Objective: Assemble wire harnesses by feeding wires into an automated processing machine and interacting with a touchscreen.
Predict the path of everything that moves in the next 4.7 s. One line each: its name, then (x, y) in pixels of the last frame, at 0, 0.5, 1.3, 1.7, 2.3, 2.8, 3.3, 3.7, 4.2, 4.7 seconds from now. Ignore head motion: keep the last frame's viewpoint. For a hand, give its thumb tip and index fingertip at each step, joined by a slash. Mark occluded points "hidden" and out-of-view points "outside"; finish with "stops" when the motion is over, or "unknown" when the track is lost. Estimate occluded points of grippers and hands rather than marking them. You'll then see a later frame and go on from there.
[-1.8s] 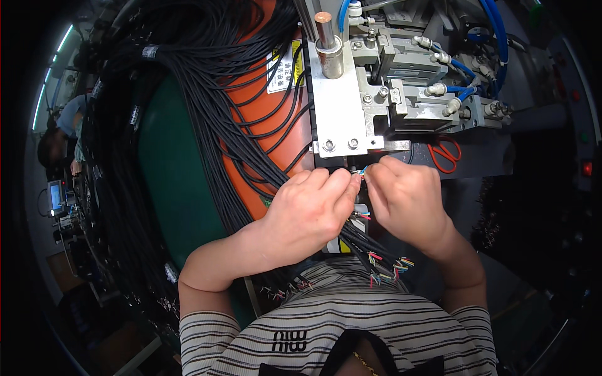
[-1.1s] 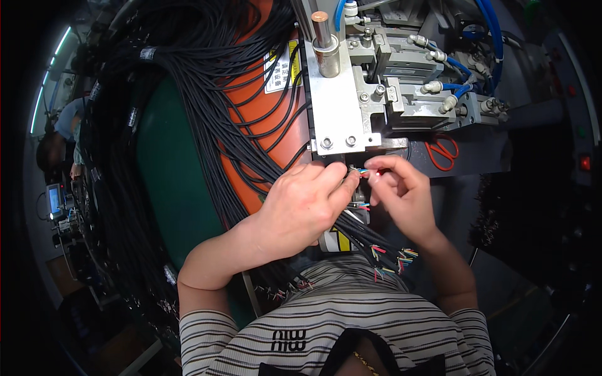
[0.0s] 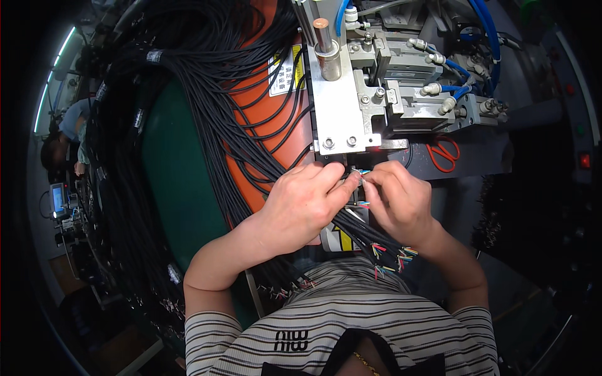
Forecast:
bunch of black cables with colored wire ends: (357, 228) (328, 240) (346, 233) (353, 234) (349, 244) (350, 234) (351, 236) (355, 237) (357, 228) (325, 255)
single black cable: (357, 173) (343, 174) hidden hidden hidden hidden hidden hidden hidden hidden
single black cable: hidden hidden (354, 187) (360, 185) (359, 196) (356, 176) (356, 173) (356, 173) (357, 171) hidden
left hand: (331, 205)/(352, 175) (308, 202)/(327, 178) (343, 203)/(347, 185) (345, 199)/(349, 184) (346, 204)/(349, 194) (335, 204)/(350, 172) (335, 203)/(355, 178) (338, 206)/(357, 176) (331, 197)/(348, 174) (328, 228)/(340, 214)
right hand: (367, 183)/(372, 179) (372, 175)/(375, 170) (363, 188)/(358, 179) (374, 181)/(356, 176) (368, 188)/(361, 186) (371, 177)/(373, 176) (367, 178)/(370, 175) (371, 177)/(371, 170) (367, 173)/(369, 168) (364, 197)/(357, 180)

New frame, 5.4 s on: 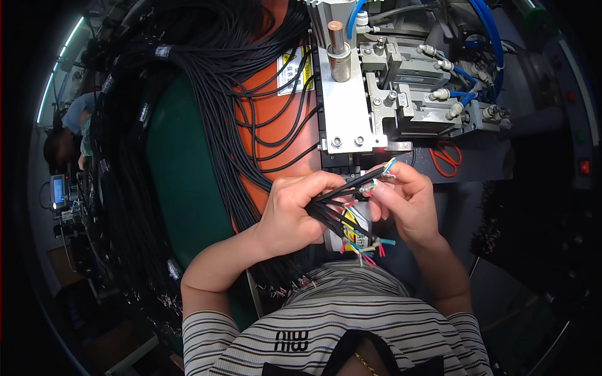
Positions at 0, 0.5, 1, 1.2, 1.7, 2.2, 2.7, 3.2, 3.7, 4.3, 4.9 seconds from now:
bunch of black cables with colored wire ends: (325, 209) (322, 203) (321, 223) (300, 217) (346, 234) (331, 218) (323, 213) (320, 214) (351, 238) stops
single black cable: (357, 190) (359, 190) (360, 191) (360, 190) (359, 185) (362, 185) (361, 188) (360, 187) (363, 193) (354, 177) (357, 177)
left hand: (343, 207)/(342, 186) (344, 198)/(341, 185) (352, 204)/(352, 191) (345, 199)/(348, 171) (344, 208)/(350, 183) (350, 199)/(354, 188) (348, 213)/(352, 190) (349, 216)/(350, 190) (352, 206)/(356, 196) (336, 207)/(358, 175) (338, 206)/(365, 178)
right hand: (370, 189)/(362, 169) (380, 169)/(361, 165) (368, 192)/(361, 179) (370, 188)/(363, 181) (364, 188)/(361, 179) (375, 188)/(361, 176) (372, 191)/(360, 179) (372, 191)/(359, 178) (373, 188)/(371, 184) (372, 181)/(375, 179) (373, 180)/(374, 176)

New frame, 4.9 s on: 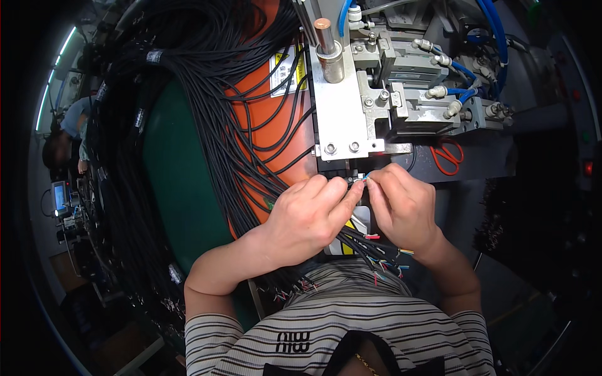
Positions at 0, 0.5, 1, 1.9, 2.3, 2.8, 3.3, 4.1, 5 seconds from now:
bunch of black cables with colored wire ends: (354, 240) (360, 238) (326, 228) (325, 221) (323, 224) (334, 230) (336, 226) (357, 239) (320, 248)
single black cable: hidden hidden hidden (356, 195) (355, 206) (356, 191) (356, 190) (361, 176) hidden
left hand: (336, 210)/(364, 181) (340, 209)/(363, 176) (303, 200)/(322, 177) (346, 210)/(345, 197) (344, 216)/(348, 205) (348, 200)/(349, 191) (346, 208)/(347, 200) (341, 207)/(359, 180) (333, 226)/(338, 211)
right hand: (372, 182)/(373, 178) (374, 179)/(372, 173) (375, 179)/(374, 173) (372, 197)/(357, 185) (362, 207)/(352, 193) (371, 182)/(357, 185) (367, 188)/(364, 185) (375, 180)/(375, 177) (370, 199)/(366, 182)

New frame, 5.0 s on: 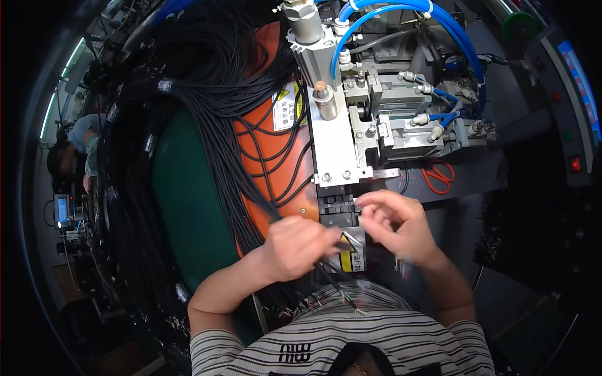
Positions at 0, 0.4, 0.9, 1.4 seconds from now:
bunch of black cables with colored wire ends: (322, 263) (329, 247) (353, 249) (333, 235)
left hand: (333, 243)/(337, 229) (336, 225)/(342, 205) (342, 229)/(353, 204) (344, 228)/(350, 206)
right hand: (365, 217)/(362, 203) (357, 218)/(351, 204) (368, 204)/(356, 204) (369, 207)/(358, 199)

